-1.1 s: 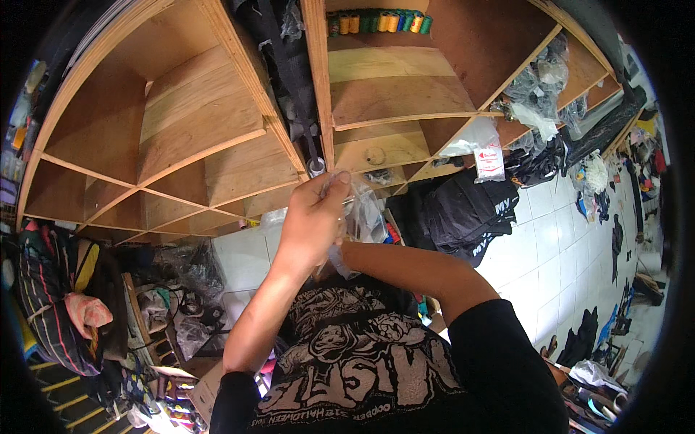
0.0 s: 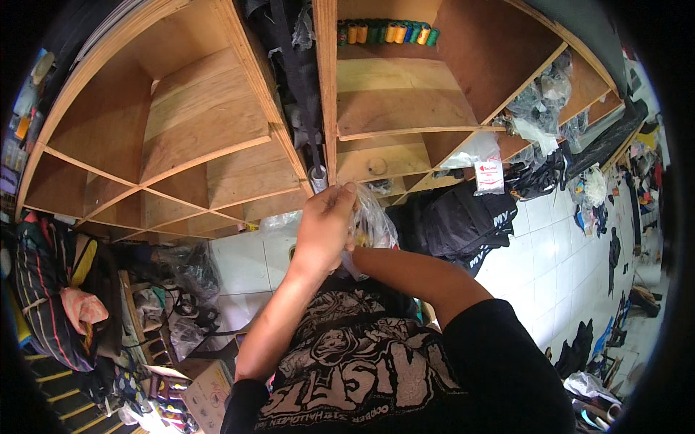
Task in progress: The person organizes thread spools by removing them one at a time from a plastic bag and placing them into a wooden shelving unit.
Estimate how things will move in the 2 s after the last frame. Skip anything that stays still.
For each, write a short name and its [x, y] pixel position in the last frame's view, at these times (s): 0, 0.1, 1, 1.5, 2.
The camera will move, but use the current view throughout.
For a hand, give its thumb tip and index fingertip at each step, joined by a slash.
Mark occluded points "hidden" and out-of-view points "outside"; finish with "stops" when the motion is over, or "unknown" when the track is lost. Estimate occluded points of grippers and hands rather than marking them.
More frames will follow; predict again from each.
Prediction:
clear plastic bag of thread spools: [367, 225] [364, 224] [322, 218] [328, 225] [320, 225]
yellow thread spool: hidden hidden [367, 214] [393, 87] [363, 83]
green thread spool: hidden hidden [362, 248] [389, 136] [399, 81]
yellow thread spool: hidden hidden [361, 239] [380, 136] [388, 82]
left hand: [348, 184]/[355, 205] [347, 182]/[353, 205] [301, 168]/[312, 190] [282, 180]/[288, 197] [270, 186]/[276, 204]
right hand: [303, 251]/[303, 250] [303, 251]/[303, 249] [378, 226]/[355, 205] [395, 98]/[388, 82] [394, 98]/[408, 60]

